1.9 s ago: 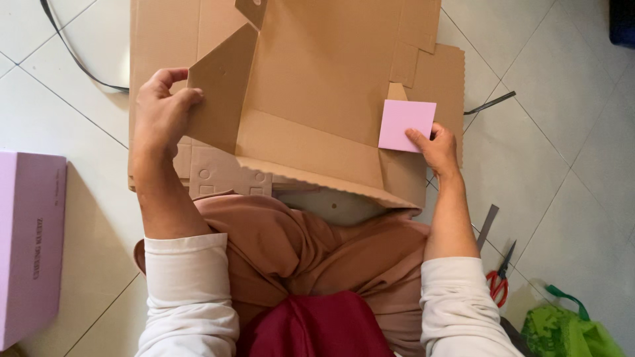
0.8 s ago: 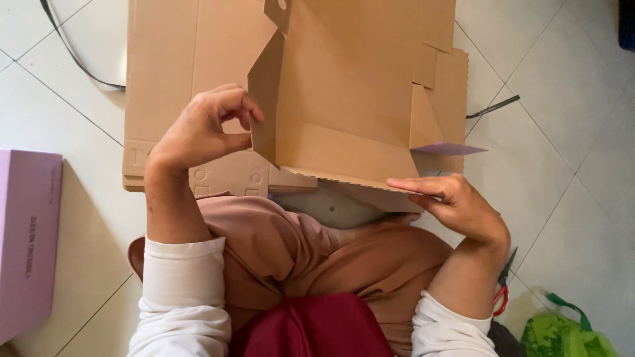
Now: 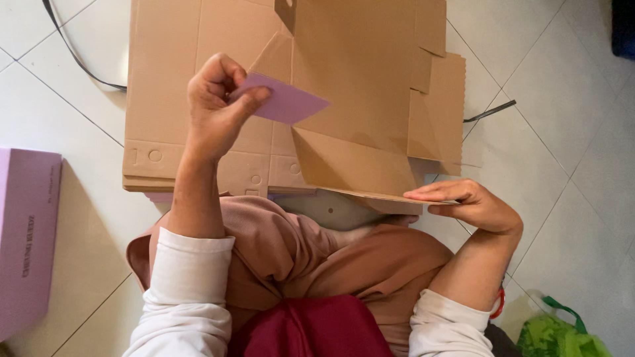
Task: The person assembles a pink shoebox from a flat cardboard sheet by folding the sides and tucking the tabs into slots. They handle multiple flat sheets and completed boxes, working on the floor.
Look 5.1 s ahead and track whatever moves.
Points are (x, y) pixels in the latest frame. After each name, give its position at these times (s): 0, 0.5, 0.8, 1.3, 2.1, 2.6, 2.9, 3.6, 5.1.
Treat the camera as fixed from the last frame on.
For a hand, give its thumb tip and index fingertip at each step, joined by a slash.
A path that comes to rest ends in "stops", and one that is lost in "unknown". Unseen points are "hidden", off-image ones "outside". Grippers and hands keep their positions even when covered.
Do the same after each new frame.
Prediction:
pink and brown cardboard shoebox blank: (352, 84) (348, 89) (344, 79) (336, 69) (334, 64) (336, 75) (340, 87) (335, 93) (339, 81)
left hand: (266, 93)/(244, 91) (311, 137)/(314, 130) (308, 112)/(303, 104) (300, 171)/(306, 120) (280, 141)/(237, 50) (276, 162)/(284, 94) (270, 164)/(284, 134) (289, 122)/(280, 117) (305, 113)/(309, 110)
right hand: (432, 213)/(413, 199) (385, 192)/(371, 179) (395, 161)/(400, 156) (398, 146)/(410, 140) (437, 109)/(444, 98) (410, 132)/(415, 121) (403, 154)/(411, 150) (399, 145)/(408, 143) (396, 171)/(400, 168)

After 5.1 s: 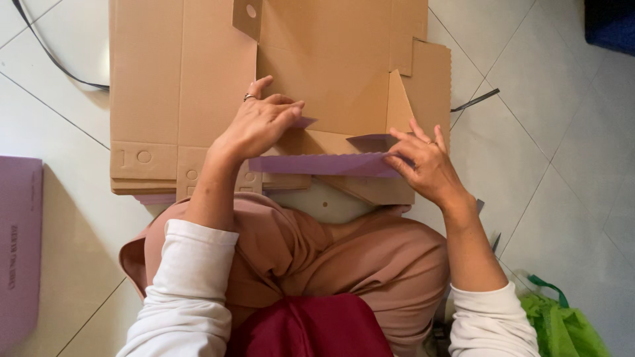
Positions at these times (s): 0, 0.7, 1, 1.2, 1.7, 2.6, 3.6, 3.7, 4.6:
pink and brown cardboard shoebox blank: (327, 74) (331, 51) (331, 54) (330, 59) (330, 63) (339, 71) (318, 79) stops
left hand: (295, 108)/(298, 104) (295, 91)/(266, 39) (303, 92)/(299, 76) (317, 139)/(319, 93) (311, 128)/(304, 129) (260, 100)/(267, 111) (326, 145)/(325, 124) (324, 148)/(319, 133) (313, 113)/(311, 112)
right hand: (387, 162)/(390, 159) (379, 95)/(389, 82) (353, 138)/(377, 87) (352, 134)/(373, 91) (348, 142)/(359, 137) (308, 186)/(314, 170) (336, 166)/(330, 126) (331, 167)/(327, 128) (332, 123)/(339, 101)

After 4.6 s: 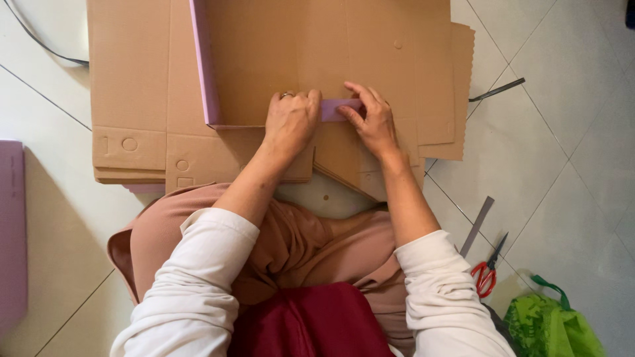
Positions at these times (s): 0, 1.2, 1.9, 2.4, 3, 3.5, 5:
pink and brown cardboard shoebox blank: (322, 58) (310, 49) (307, 55) (309, 53) (293, 39) (276, 21) (353, 52)
left hand: (318, 98)/(316, 96) (292, 86)/(305, 55) (327, 122)/(319, 102) (352, 150)/(355, 122) (334, 153)/(325, 88) (299, 130)/(317, 89) (274, 112)/(253, 104)
right hand: (338, 109)/(347, 85) (363, 170)/(353, 112) (357, 119)/(363, 118) (347, 121)/(378, 80) (384, 118)/(410, 108) (369, 115)/(382, 102) (426, 157)/(437, 125)

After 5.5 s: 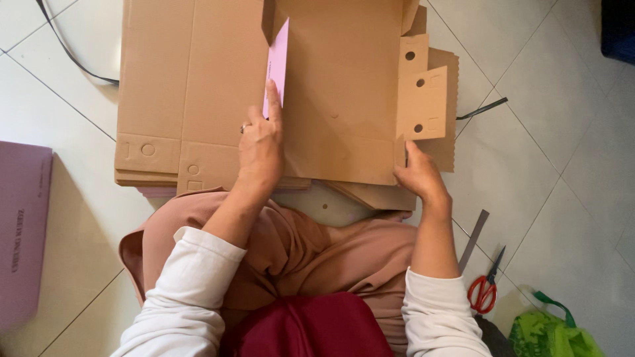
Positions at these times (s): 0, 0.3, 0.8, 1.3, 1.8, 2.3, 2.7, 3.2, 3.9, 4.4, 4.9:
pink and brown cardboard shoebox blank: (342, 79) (341, 79) (337, 77) (326, 77) (327, 78) (325, 81) (325, 82) (323, 83) (326, 86) (325, 82) (322, 78)
left hand: (262, 139)/(265, 80) (297, 166)/(293, 110) (273, 96)/(250, 71) (213, 89)/(161, 28) (311, 173)/(319, 119) (305, 161)/(319, 121) (307, 168)/(319, 119) (303, 168)/(320, 125) (332, 169)/(310, 162) (333, 166)/(313, 157) (318, 161)/(320, 144)
right hand: (398, 169)/(401, 146) (386, 169)/(391, 145) (401, 157)/(420, 117) (333, 190)/(346, 127) (319, 182)/(325, 128) (318, 182)/(325, 127) (319, 183)/(325, 126) (322, 179)/(326, 126) (341, 167)/(339, 168) (347, 158)/(351, 145) (393, 142)/(385, 149)

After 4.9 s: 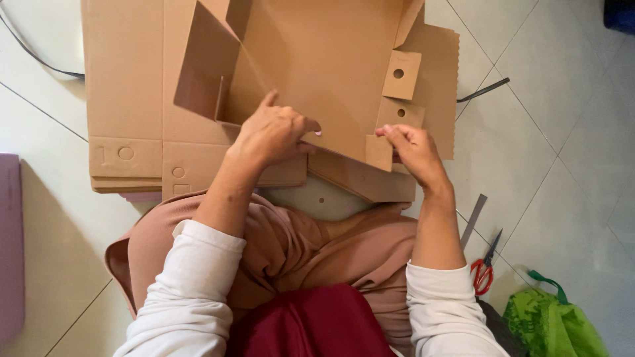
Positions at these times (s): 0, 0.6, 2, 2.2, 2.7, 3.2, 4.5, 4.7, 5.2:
pink and brown cardboard shoebox blank: (313, 61) (303, 46) (335, 51) stops
left hand: (311, 152)/(313, 133) (307, 145)/(300, 148) (263, 115)/(256, 108) (279, 112)/(268, 103) (312, 145)/(307, 143) (319, 137)/(319, 132) (320, 125)/(317, 128) (320, 126)/(318, 128) (321, 124)/(320, 123)
right hand: (389, 128)/(380, 136) (365, 105)/(370, 97) (339, 155)/(356, 124) (345, 135)/(348, 123) (350, 129)/(368, 106) (336, 134)/(332, 133) (335, 137)/(330, 134) (334, 137)/(329, 132) (330, 134)/(327, 132)

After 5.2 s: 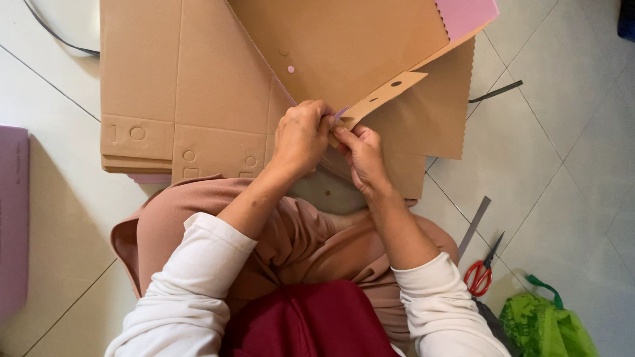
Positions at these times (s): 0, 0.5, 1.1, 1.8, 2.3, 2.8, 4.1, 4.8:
pink and brown cardboard shoebox blank: (350, 45) (349, 42) (348, 41) (348, 42) (348, 42) (350, 42) (356, 37) (367, 33)
left hand: (331, 117)/(330, 117) (331, 120)/(334, 115) (328, 127)/(336, 110) (324, 107)/(322, 109) (332, 112)/(331, 110) (325, 130)/(333, 113) (319, 122)/(327, 125) (318, 117)/(320, 121)
right hand: (338, 128)/(336, 126) (337, 128)/(334, 126) (336, 127)/(336, 129) (334, 126)/(331, 126) (333, 126)/(331, 129) (363, 97)/(366, 96) (336, 114)/(341, 113) (345, 100)/(341, 96)

